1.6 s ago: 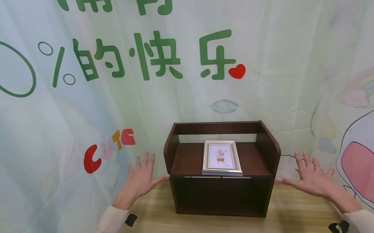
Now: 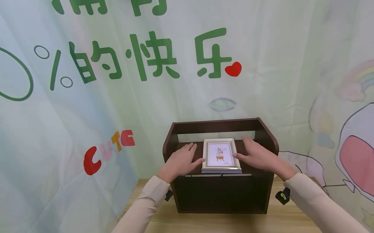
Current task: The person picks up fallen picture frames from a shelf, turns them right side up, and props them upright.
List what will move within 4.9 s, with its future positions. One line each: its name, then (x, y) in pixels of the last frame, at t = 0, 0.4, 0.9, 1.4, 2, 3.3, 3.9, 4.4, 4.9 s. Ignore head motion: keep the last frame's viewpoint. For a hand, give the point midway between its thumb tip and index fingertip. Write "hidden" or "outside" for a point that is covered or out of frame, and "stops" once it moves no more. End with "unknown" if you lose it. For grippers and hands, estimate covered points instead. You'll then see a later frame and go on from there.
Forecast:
silver picture frame with plant print: (221, 155) (220, 155) (220, 155) (221, 155) (220, 154) (216, 141) stops
left hand: (193, 151) (196, 152) (197, 154) (200, 157) (200, 155) (192, 142) stops
right hand: (230, 145) (221, 149) (222, 149) (222, 149) (224, 145) (224, 131) (223, 134) (224, 137) (223, 149)

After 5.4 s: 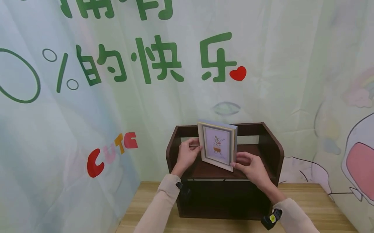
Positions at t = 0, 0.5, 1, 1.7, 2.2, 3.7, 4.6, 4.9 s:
left hand: (195, 143) (199, 138) (205, 138) (206, 139) (206, 139) (212, 139) (213, 139) (220, 138)
right hand: (225, 159) (217, 165) (210, 168) (209, 168) (211, 169) (216, 163) (216, 153) (224, 153)

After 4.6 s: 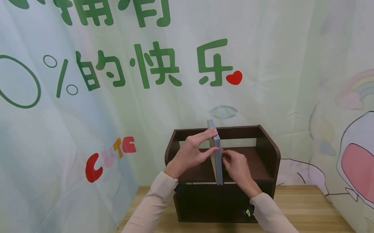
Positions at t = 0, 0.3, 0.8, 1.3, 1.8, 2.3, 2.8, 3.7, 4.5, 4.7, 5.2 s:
silver picture frame with plant print: (216, 151) (220, 151) (228, 153) (231, 153) (231, 153) (230, 153) (229, 152) (228, 152) (225, 153) (224, 152) (222, 151)
left hand: (211, 142) (217, 141) (231, 141) (236, 142) (236, 143) (222, 134) (215, 136) (213, 137) (203, 143) (200, 144) (198, 148)
right hand: (214, 155) (222, 155) (230, 156) (231, 159) (231, 160) (234, 160) (232, 151) (234, 148) (238, 140) (236, 137) (232, 133)

